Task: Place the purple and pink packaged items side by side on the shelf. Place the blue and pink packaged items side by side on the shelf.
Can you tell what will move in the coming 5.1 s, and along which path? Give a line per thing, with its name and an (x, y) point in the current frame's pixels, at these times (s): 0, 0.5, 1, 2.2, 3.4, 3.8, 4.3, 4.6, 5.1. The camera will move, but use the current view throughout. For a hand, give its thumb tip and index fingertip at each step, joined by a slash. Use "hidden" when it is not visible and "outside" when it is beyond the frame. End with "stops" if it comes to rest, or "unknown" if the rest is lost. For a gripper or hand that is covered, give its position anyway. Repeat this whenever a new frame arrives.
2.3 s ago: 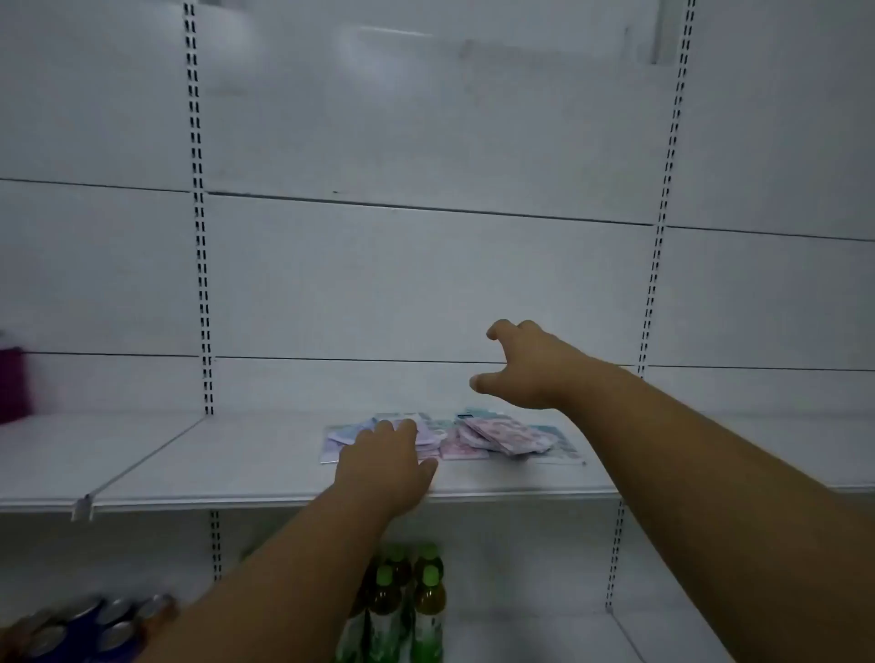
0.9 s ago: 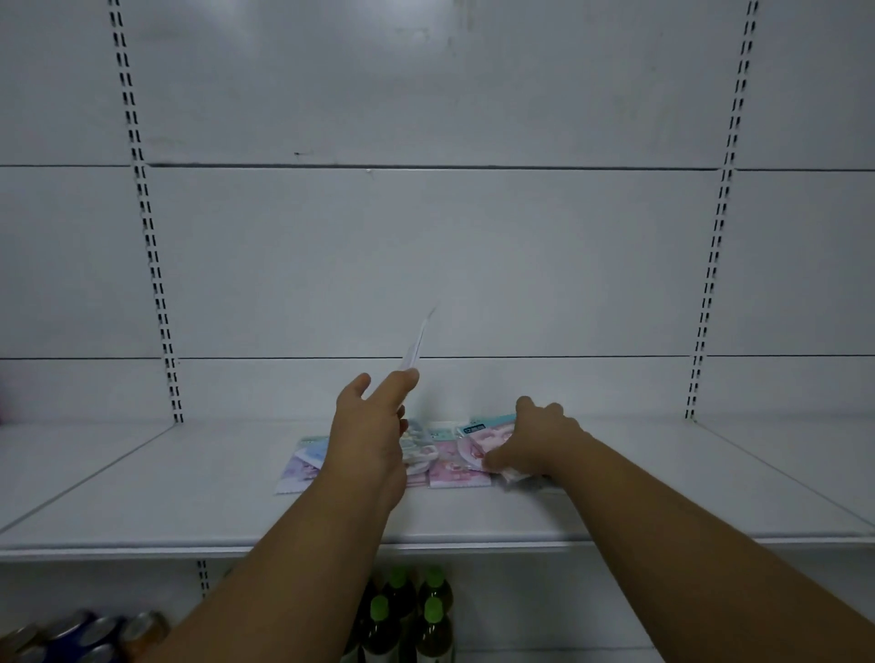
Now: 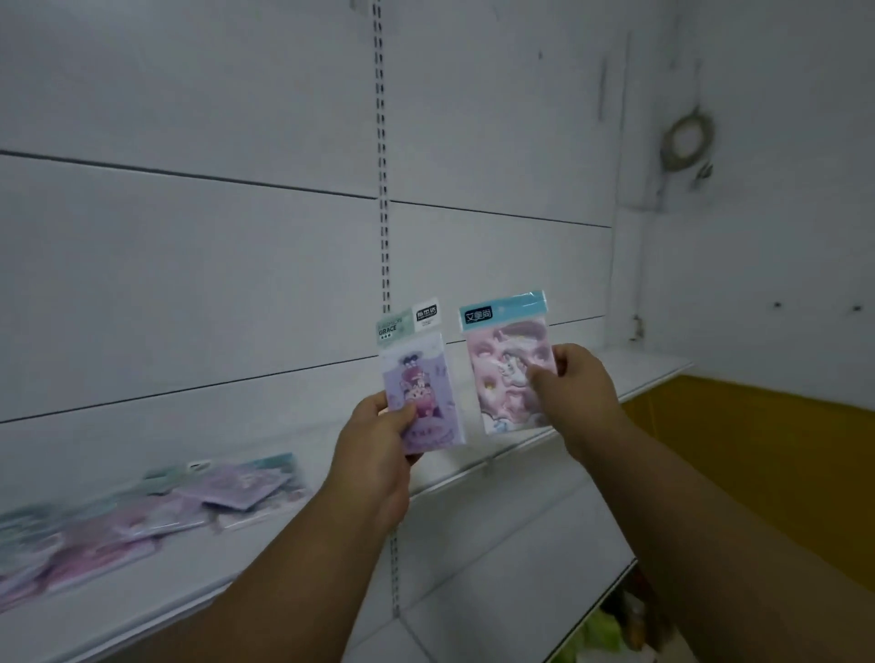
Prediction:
purple cartoon girl notepad pack: (421, 387) (526, 366) (490, 392) (490, 404) stops
pink unicorn notepad pack: (510, 365) (592, 328) (519, 331) (542, 383) hidden hidden hidden hidden hidden
blue-grey unicorn notepad pack: (31, 539) (31, 539) (31, 539) (31, 539) (31, 539) (31, 539) (16, 541) (14, 481) (92, 402)
left hand: (410, 413)/(415, 398) (525, 379)/(518, 373) (487, 392)/(477, 396) (522, 357)/(514, 362) (358, 502)/(321, 506) (164, 506)/(125, 517) (43, 520)/outside outside (55, 419)/(62, 414)
right hand: (530, 359)/(528, 361) (613, 326)/(608, 329) (536, 329)/(533, 334) (560, 366)/(567, 370) (386, 393)/(364, 358) (203, 413)/(196, 375) (84, 421)/(101, 383) (99, 437)/(118, 401) (216, 479)/(241, 464)

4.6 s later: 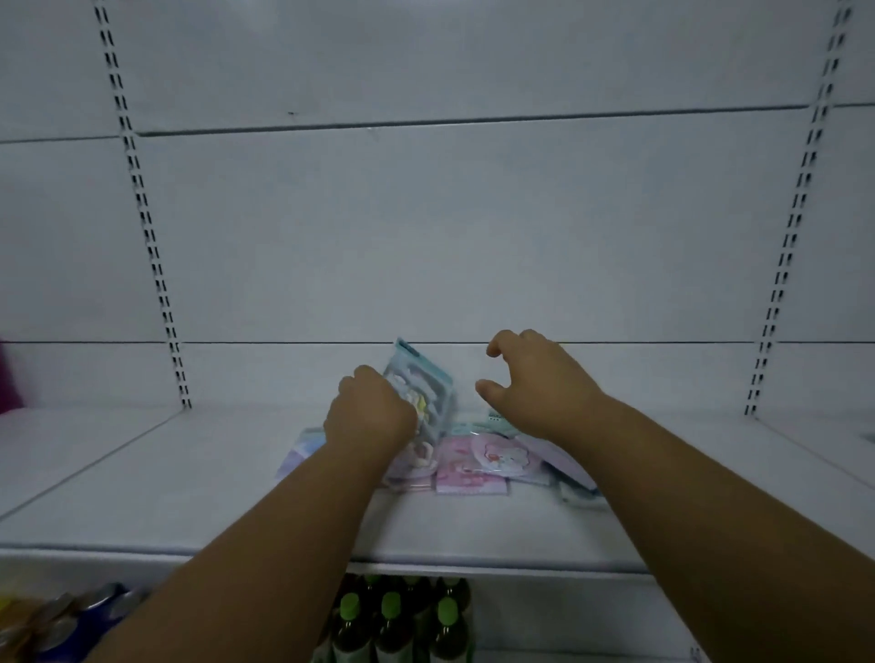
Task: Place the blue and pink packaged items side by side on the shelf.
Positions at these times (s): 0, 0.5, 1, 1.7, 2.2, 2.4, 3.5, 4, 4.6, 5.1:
blue-grey unicorn notepad pack: (418, 394) (482, 348) (506, 365) outside outside outside outside outside stops
purple bunny notepad pack: (558, 457) (554, 450) (601, 386) outside outside stops
left hand: (397, 399)/(376, 387) (457, 356)/(461, 353) (483, 375)/(491, 374) (862, 391)/(863, 382) outside outside outside outside (680, 562)/(622, 531) (388, 440)/(369, 436)
right hand: (479, 378)/(490, 347) (554, 444)/(574, 435) (635, 371)/(623, 371) outside outside outside outside outside (721, 421)/(681, 362) (442, 367)/(441, 336)

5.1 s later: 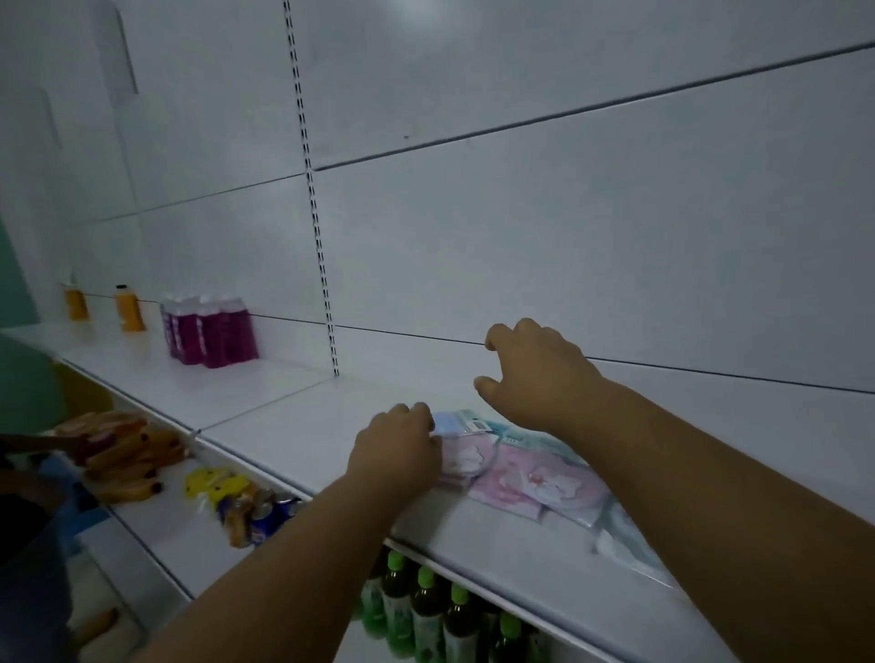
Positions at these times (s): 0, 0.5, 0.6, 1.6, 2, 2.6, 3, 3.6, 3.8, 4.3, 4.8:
blue cartoon girl notepad pack: (451, 424) (435, 421) (430, 421) (528, 404) outside outside outside stops
pink heart-shaped bear notepad: (558, 483) (558, 483) (558, 483) (838, 403) outside outside outside hidden hidden hidden hidden
left hand: (436, 434)/(425, 427) (438, 432)/(416, 411) (439, 436)/(417, 410) (516, 384)/(521, 387) outside outside outside unknown
right hand: (476, 375)/(491, 344) (443, 378)/(468, 354) (442, 393)/(468, 371) (690, 375)/(699, 365) unknown

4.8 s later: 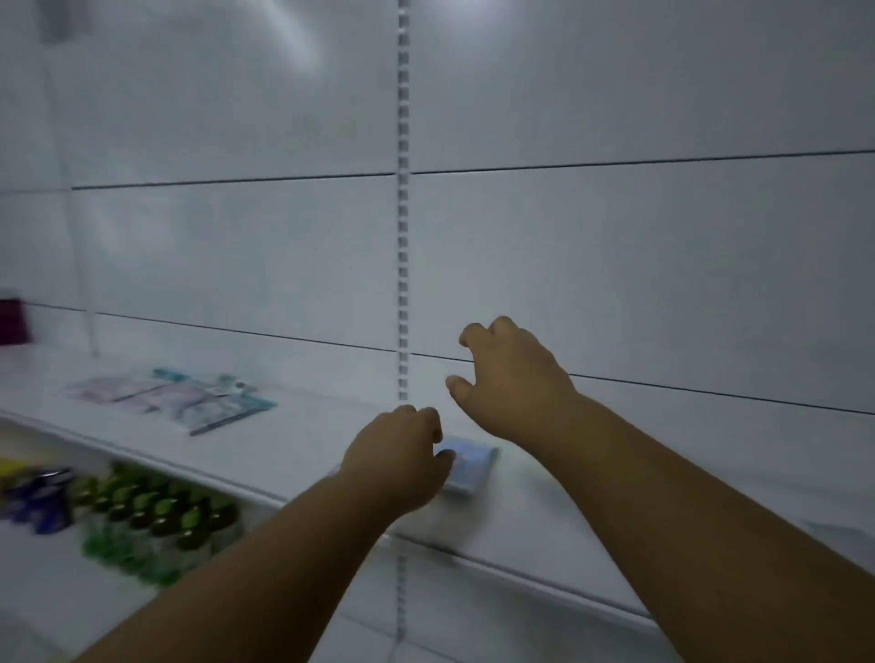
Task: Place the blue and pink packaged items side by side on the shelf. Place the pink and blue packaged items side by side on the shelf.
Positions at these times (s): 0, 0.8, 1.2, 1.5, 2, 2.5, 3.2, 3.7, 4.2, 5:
pink heart-shaped bear notepad: hidden (168, 391) (168, 391) (170, 391) (106, 334) (86, 336) (264, 384) (481, 383) (555, 404) (828, 478)
blue-grey unicorn notepad pack: (223, 411) (223, 411) (223, 411) (223, 411) (215, 414) (239, 370) (414, 394) (633, 440) (635, 483) (610, 487)
left hand: (459, 445)/(441, 431) (72, 393)/(69, 390) (178, 373)/(169, 377) (184, 389)/(180, 383) (124, 330)/(132, 323) (105, 330)/(115, 322) (287, 376)/(288, 358) (482, 372)/(493, 362) (547, 397)/(550, 383) (799, 487)/(791, 487)
right hand: (446, 369)/(462, 336) (76, 331)/(109, 311) (136, 327)/(167, 314) (155, 341)/(187, 333) (173, 401)/(199, 406) (206, 368)/(224, 354) (380, 403)/(391, 377) (633, 437)/(659, 425) (649, 472)/(684, 473) (869, 425)/outside

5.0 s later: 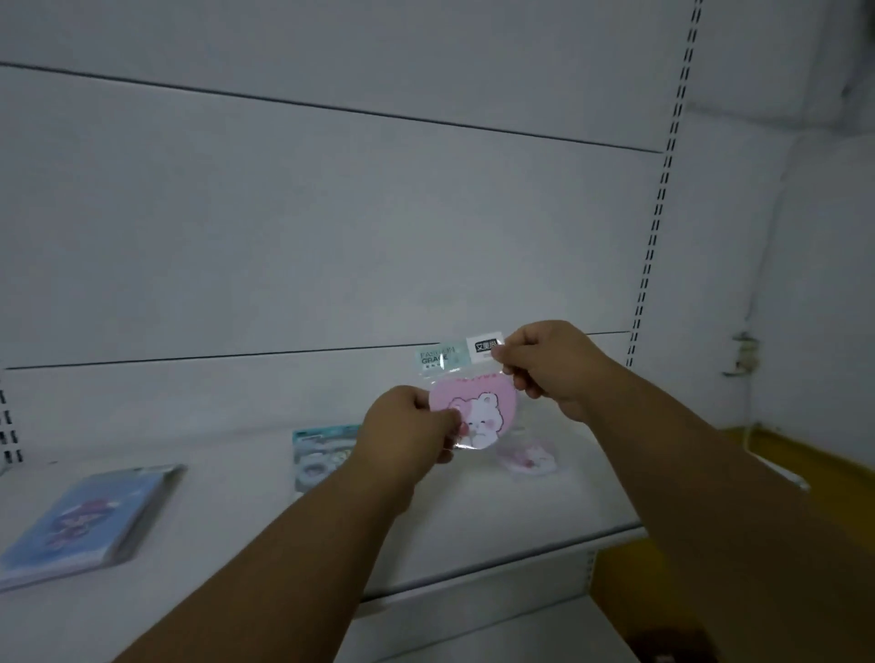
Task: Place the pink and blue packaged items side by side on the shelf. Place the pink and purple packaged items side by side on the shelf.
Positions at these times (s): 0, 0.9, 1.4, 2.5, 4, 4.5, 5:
pink heart-shaped bear notepad: (472, 405) (517, 447) stops
pink unicorn notepad pack: outside outside outside outside outside outside (9, 468)
purple cartoon girl notepad pack: outside outside outside outside outside outside (167, 449)
left hand: (456, 418)/(452, 418) (482, 425)/(448, 409) unknown
right hand: (494, 352)/(502, 362) (457, 366)/(460, 334) unknown

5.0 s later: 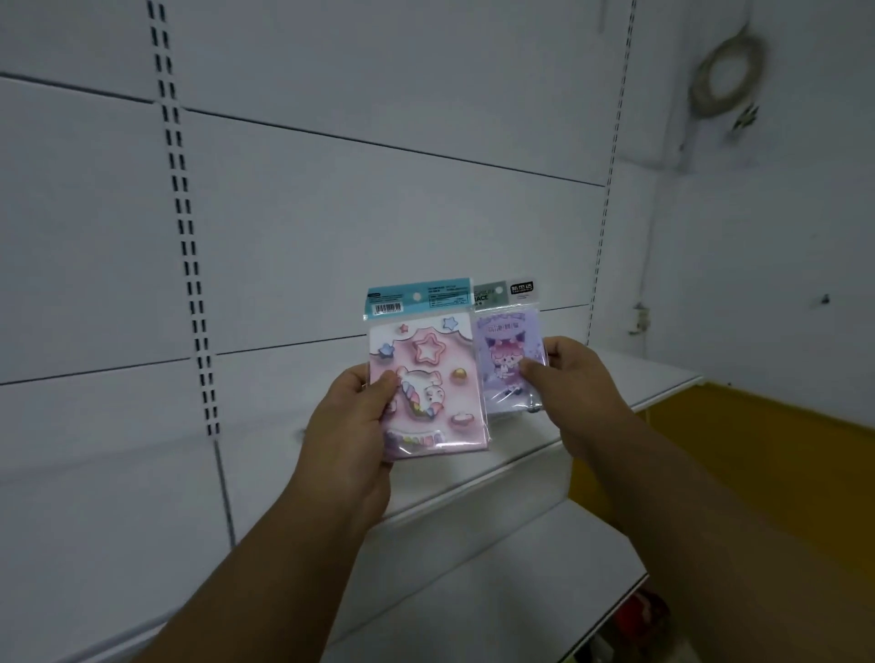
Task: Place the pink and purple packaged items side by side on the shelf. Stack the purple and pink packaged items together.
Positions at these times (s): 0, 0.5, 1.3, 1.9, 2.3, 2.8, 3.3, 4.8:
pink unicorn notepad pack: (427, 372) (482, 352) (475, 399) (475, 399) (475, 399) (475, 399) (475, 399) hidden
purple cartoon girl notepad pack: (509, 351) (544, 321) (537, 334) (561, 322) (462, 362) (353, 435) (340, 470) hidden
left hand: (393, 378)/(404, 370) (464, 352)/(482, 350) (491, 315)/(481, 320) (514, 298)/(508, 314) (410, 330)/(401, 340) (316, 402)/(303, 410) (206, 437)/(182, 432) unknown
right hand: (522, 355)/(520, 357) (552, 327)/(550, 325) (542, 340)/(535, 335) (563, 324)/(560, 324) (469, 360)/(475, 371) (366, 425)/(382, 421) (206, 381)/(206, 331) unknown

